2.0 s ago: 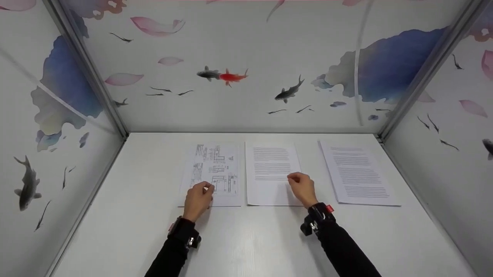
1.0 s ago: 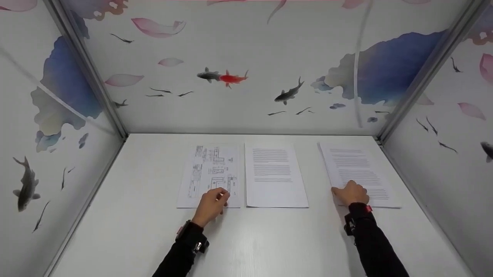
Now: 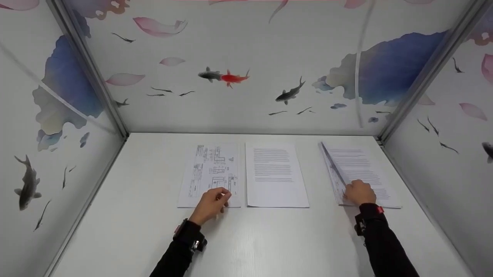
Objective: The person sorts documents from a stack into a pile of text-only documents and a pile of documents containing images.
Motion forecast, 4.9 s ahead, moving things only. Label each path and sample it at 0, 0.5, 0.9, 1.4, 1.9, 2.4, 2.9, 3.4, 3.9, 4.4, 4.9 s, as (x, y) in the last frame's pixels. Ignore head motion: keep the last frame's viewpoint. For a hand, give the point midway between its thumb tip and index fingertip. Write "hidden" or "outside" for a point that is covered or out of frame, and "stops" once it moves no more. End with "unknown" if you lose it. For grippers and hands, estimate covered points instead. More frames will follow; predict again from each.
printed text sheet: (359, 173) (360, 173) (356, 166) (337, 153) (316, 149) (284, 151) (255, 155) (247, 152) (243, 150) (256, 153) (259, 150)
left hand: (235, 195) (237, 197) (239, 196) (242, 194) (250, 192) (258, 180) (267, 174) (263, 177) (254, 172) (249, 171) (248, 170)
right hand: (350, 190) (354, 184) (349, 182) (336, 176) (318, 175) (294, 179) (272, 185) (266, 184) (270, 178) (294, 165) (293, 166)

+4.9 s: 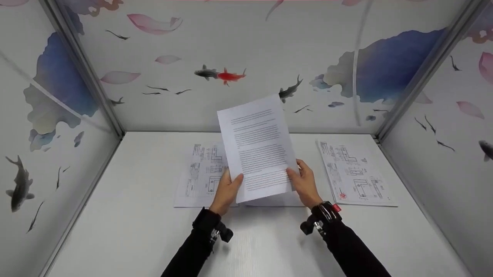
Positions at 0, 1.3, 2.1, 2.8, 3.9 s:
printed text sheet: (257, 148) (272, 173) stops
left hand: (245, 169) (250, 193) (249, 192) (249, 194) (257, 188)
right hand: (291, 165) (302, 179) (302, 184) (309, 182) (340, 189)

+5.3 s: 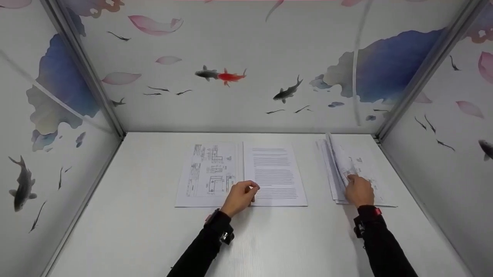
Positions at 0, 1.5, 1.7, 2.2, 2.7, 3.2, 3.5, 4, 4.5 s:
technical drawing sheet with red stamp: (355, 169) (355, 169) (352, 161) (321, 147) (273, 145) (248, 150) (249, 153) (246, 160) (245, 153)
left hand: (262, 189) (263, 191) (263, 191) (264, 190) (264, 174) (252, 171) (242, 168) (230, 167) (230, 173)
right hand: (351, 179) (347, 176) (342, 174) (313, 174) (274, 181) (255, 189) (267, 177) (281, 166) (277, 161)

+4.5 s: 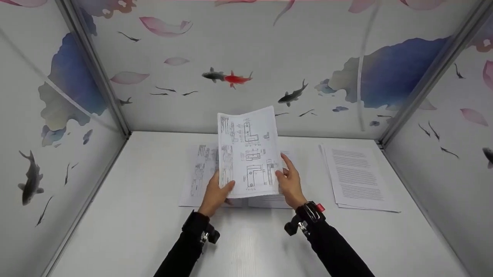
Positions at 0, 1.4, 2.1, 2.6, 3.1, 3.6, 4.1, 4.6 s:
technical drawing sheet with red stamp: (250, 154) (215, 174) stops
left hand: (234, 174) (192, 186) (191, 192) (192, 197) (188, 199) (187, 199) (187, 194) (212, 189)
right hand: (281, 164) (246, 195) (246, 199) (245, 199) (246, 199) (245, 199) (247, 197) (272, 186)

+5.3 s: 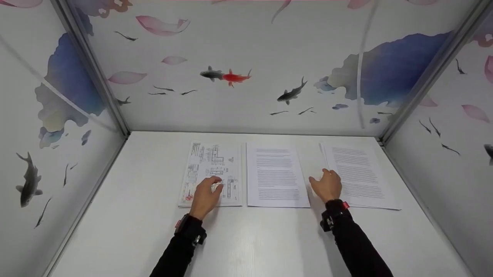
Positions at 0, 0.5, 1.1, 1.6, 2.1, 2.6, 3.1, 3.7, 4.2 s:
printed text sheet: (359, 175) (359, 175) (359, 173) (361, 173) (353, 162) (323, 151) (284, 148) (254, 152) (249, 151)
left hand: (226, 183) (227, 178) (221, 174) (226, 176) (237, 182) (249, 182) (260, 182) (263, 173) (255, 171)
right hand: (320, 175) (342, 189) (342, 190) (356, 185) (349, 182) (322, 176) (292, 176) (267, 182) (257, 184)

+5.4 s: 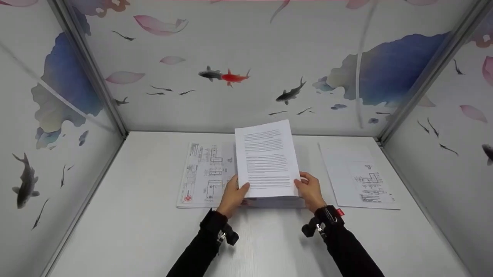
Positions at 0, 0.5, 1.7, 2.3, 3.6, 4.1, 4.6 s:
printed text sheet: (267, 159) (276, 169) (275, 174) stops
left hand: (251, 179) (255, 191) (251, 193) (251, 194) (256, 191) (260, 192) (261, 193)
right hand: (298, 177) (308, 183) (306, 187) (306, 187) (340, 188) (342, 192) (351, 192)

